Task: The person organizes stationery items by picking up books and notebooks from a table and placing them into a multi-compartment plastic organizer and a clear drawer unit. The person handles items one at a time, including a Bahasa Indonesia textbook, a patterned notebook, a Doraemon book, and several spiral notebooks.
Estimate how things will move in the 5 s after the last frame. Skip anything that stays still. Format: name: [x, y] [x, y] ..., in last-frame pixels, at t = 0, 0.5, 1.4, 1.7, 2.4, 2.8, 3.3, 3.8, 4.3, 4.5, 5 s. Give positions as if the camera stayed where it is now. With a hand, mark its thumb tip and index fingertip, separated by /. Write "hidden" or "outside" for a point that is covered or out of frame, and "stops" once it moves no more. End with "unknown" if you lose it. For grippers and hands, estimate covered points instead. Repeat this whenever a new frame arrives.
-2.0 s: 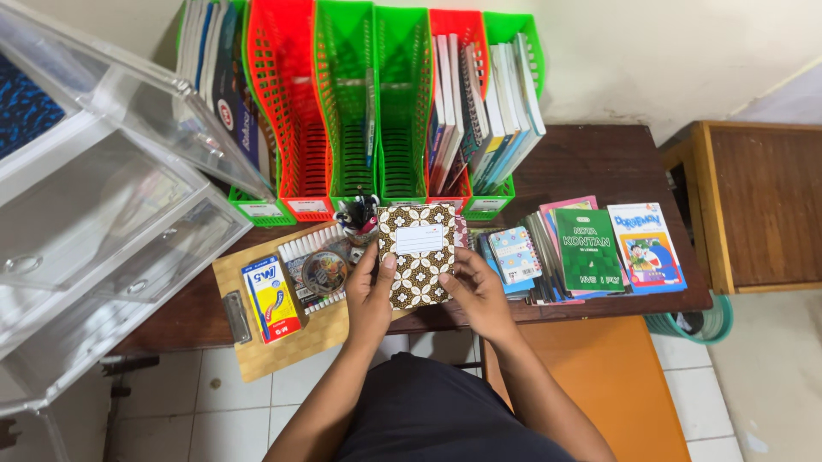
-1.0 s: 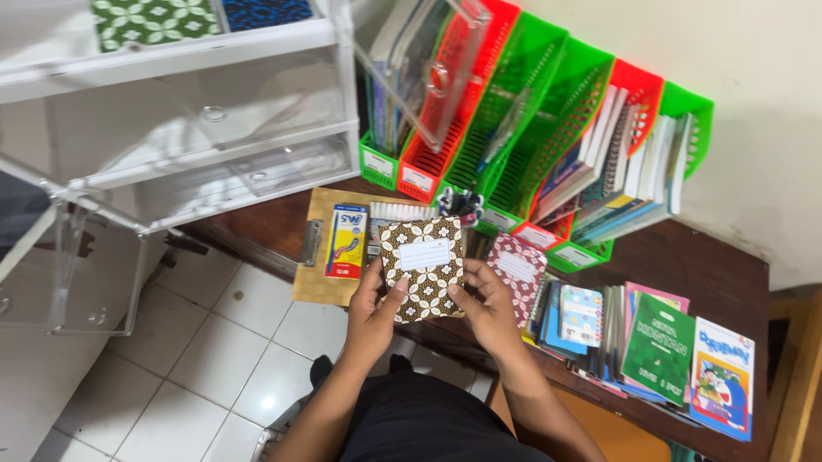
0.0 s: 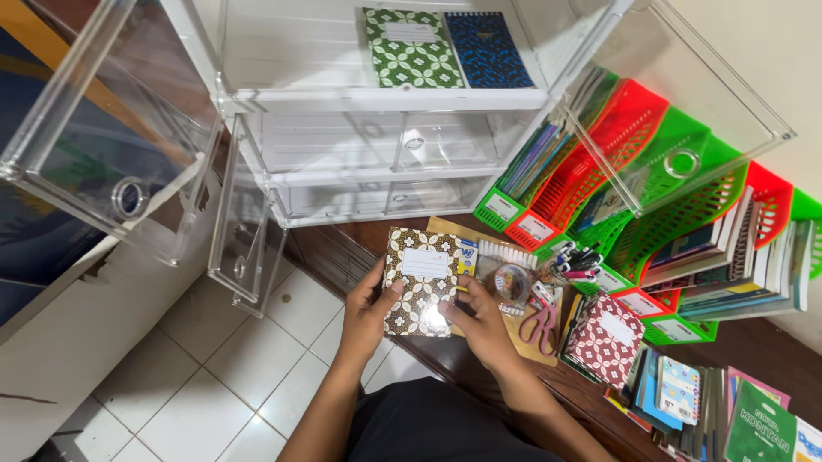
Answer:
brown and white patterned notebook: [421, 282] [391, 278] [330, 228] [307, 183] [328, 135] [323, 118] [313, 111] [334, 150] [387, 109] [399, 65] outside
left hand: [402, 283]/[396, 251] [369, 277]/[369, 247] [313, 271]/[321, 256] [302, 229]/[306, 216] [305, 151]/[269, 111] [296, 123]/[265, 81] [292, 117]/[259, 69] [307, 142]/[272, 94] [352, 120]/[327, 67] [383, 150]/[342, 26] [371, 61]/outside
right hand: [441, 306]/[442, 281] [404, 270]/[411, 243] [344, 197]/[353, 159] [328, 208]/[334, 167] [357, 160]/[357, 123] [347, 141]/[361, 96] [335, 135]/[351, 91] [362, 178]/[377, 129] [411, 149]/[438, 104] [428, 118]/[453, 68] [392, 48]/outside

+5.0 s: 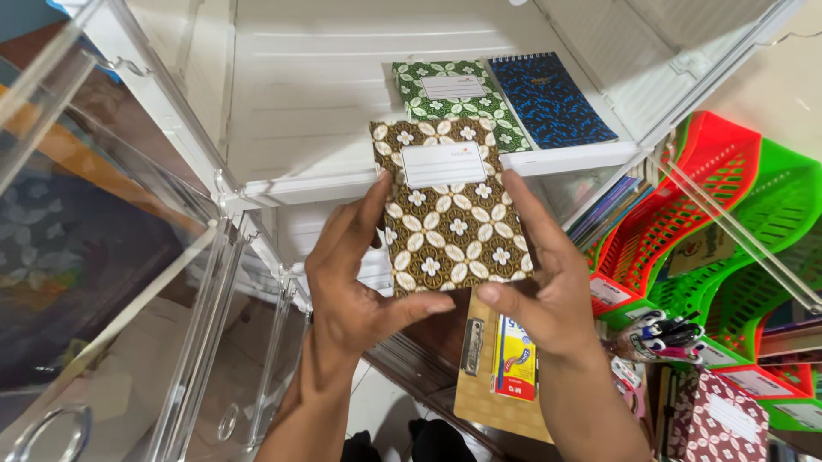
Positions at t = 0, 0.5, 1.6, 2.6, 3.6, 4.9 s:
brown and white patterned notebook: [451, 203] [369, 110] [278, 66] [313, 103] [364, 151] hidden
left hand: [452, 305]/[381, 178] [331, 173]/[298, 134] [325, 162]/[246, 110] [355, 199]/[312, 145] [420, 320]/[398, 272] outside
right hand: [479, 287]/[511, 179] [413, 173]/[424, 91] [330, 127]/[318, 87] [349, 155]/[367, 129] [507, 281]/[516, 249] outside

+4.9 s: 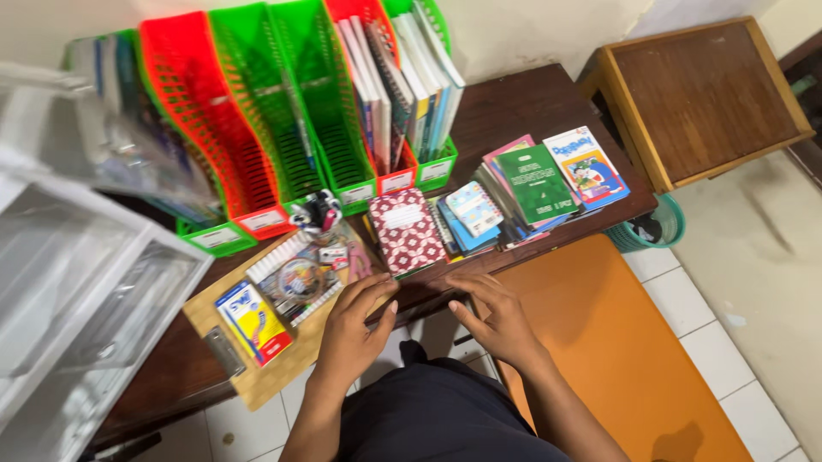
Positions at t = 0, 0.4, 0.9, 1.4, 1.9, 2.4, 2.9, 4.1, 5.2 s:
green Nota Kontan receipt book: [537, 182] [537, 182] [537, 182] [537, 182] [537, 182] [537, 182] [553, 180] [556, 190] [530, 189]
left hand: [394, 307]/[392, 286] [440, 285]/[438, 266] [425, 257]/[423, 235] [435, 236]/[439, 219] [487, 225]/[493, 211] [523, 213]/[527, 194] [523, 213]/[526, 192] [529, 205]/[522, 193] [510, 201]/[501, 188]
right hand: [451, 305]/[449, 280] [503, 280]/[500, 259] [497, 256]/[497, 237] [515, 242]/[521, 224] [585, 223]/[595, 207] [557, 210]/[583, 192] [562, 209]/[584, 194] [577, 213]/[579, 208] [547, 216]/[554, 211]

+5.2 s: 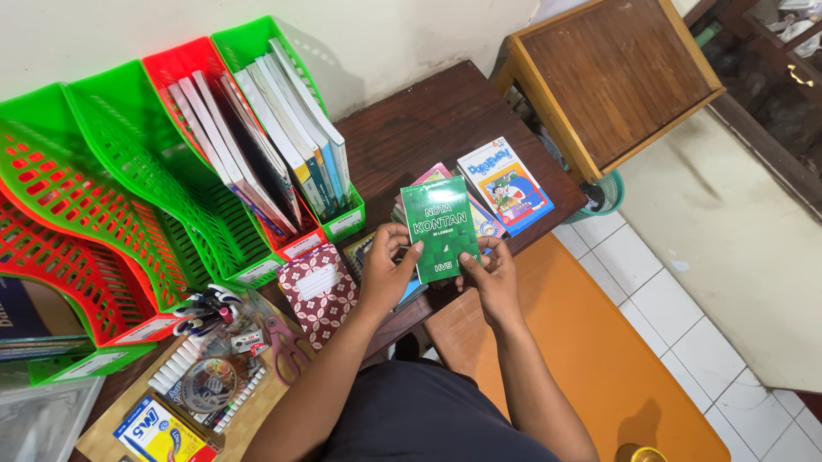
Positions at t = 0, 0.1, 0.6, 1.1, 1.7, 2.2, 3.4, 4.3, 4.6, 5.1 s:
green Nota Kontan receipt book: [441, 228] [440, 228] [438, 227] [439, 227] [436, 226] [434, 226] [433, 227] [428, 225] [417, 226] [411, 221]
left hand: [421, 246]/[410, 232] [421, 245]/[409, 231] [417, 245]/[407, 231] [417, 241]/[407, 227] [415, 239]/[405, 226] [413, 239]/[404, 225] [411, 242]/[402, 229] [409, 233]/[400, 210] [401, 221]/[400, 199] [381, 216]/[380, 195]
right hand: [463, 254]/[473, 245] [463, 253]/[472, 245] [460, 253]/[470, 244] [460, 253]/[470, 246] [457, 252]/[466, 246] [455, 252]/[464, 245] [455, 253]/[464, 245] [467, 238]/[467, 216] [459, 235]/[460, 213] [489, 233]/[486, 218]

